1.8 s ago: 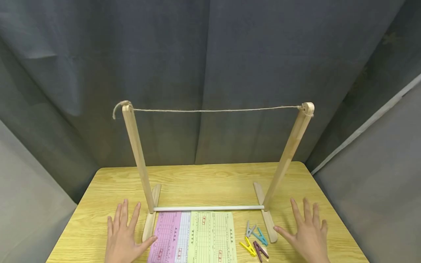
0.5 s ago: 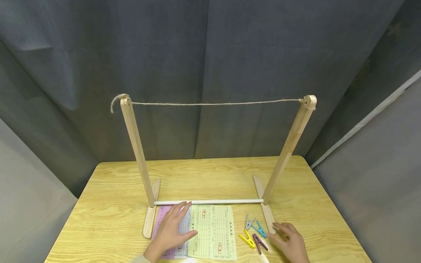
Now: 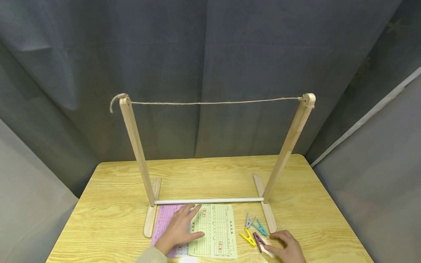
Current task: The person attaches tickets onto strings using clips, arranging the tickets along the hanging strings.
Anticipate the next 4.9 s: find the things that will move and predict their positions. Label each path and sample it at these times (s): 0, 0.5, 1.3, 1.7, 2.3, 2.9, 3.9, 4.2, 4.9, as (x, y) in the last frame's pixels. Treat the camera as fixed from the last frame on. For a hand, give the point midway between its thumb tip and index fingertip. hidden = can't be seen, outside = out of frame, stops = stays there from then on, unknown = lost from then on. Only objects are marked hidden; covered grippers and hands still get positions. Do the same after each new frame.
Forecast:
maroon clothespin: (259, 242) (259, 242) (259, 239) (260, 239) (262, 237) (264, 234) (265, 233) (266, 234) (268, 226)
left hand: (209, 216) (217, 216) (219, 214) (220, 216) (221, 216) (221, 220) (225, 220) (226, 222) (223, 212)
right hand: (271, 238) (267, 242) (266, 242) (267, 240) (271, 237) (271, 235) (272, 234) (274, 234) (277, 221)

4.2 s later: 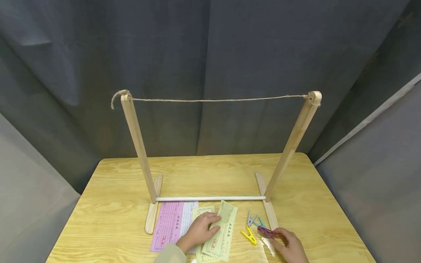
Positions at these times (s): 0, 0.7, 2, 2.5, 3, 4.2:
pale green ticket: (220, 230) (219, 226) (205, 211) (199, 202) (187, 187) (168, 159)
maroon clothespin: (267, 232) (270, 225) (268, 196) (266, 186) (264, 174) (247, 145)
left hand: (227, 220) (224, 210) (208, 193) (199, 179) (185, 166) (161, 139)
right hand: (275, 232) (278, 220) (278, 192) (276, 183) (275, 173) (257, 142)

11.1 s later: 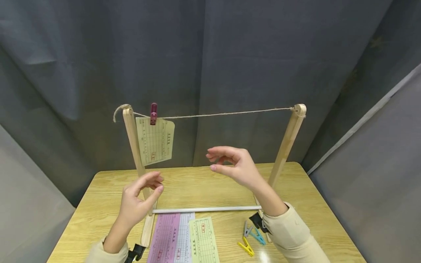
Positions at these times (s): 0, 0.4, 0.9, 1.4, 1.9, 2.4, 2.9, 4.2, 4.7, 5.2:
left hand: (169, 179) (176, 189) (188, 200) (195, 206) (195, 210) (195, 212) (198, 218) (200, 222) stops
right hand: (215, 159) (227, 174) (238, 185) (246, 195) (251, 201) (257, 209) (256, 216) (252, 221) (254, 219) (257, 219)

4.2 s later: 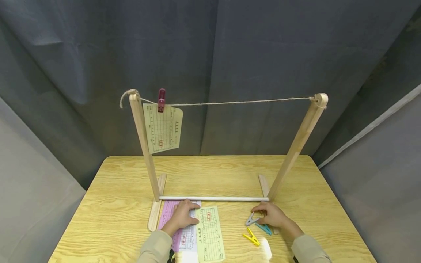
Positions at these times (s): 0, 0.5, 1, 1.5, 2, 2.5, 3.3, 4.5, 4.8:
pale green ticket: (210, 234) (210, 234) (210, 234) (210, 230) (210, 223) (210, 218) (211, 210) (207, 179) (208, 170)
gray clothespin: (252, 219) (252, 218) (254, 217) (256, 216) (256, 212) (256, 209) (257, 202) (250, 161) (248, 151)
left hand: (207, 212) (206, 213) (206, 214) (206, 209) (207, 206) (207, 201) (208, 195) (199, 166) (196, 154)
right hand: (259, 214) (261, 212) (264, 212) (265, 211) (264, 207) (264, 202) (266, 195) (259, 156) (257, 145)

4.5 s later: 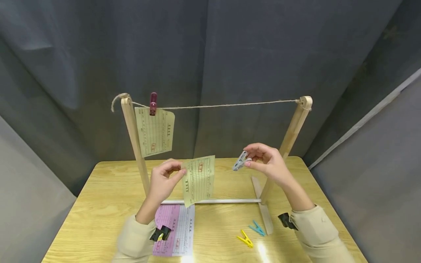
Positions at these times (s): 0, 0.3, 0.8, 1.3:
pale green ticket: (199, 180) (198, 170) (198, 156) (195, 148)
gray clothespin: (240, 161) (237, 151) (233, 130) (226, 109)
left hand: (192, 168) (189, 156) (188, 142) (184, 133)
right hand: (250, 157) (247, 146) (244, 125) (236, 107)

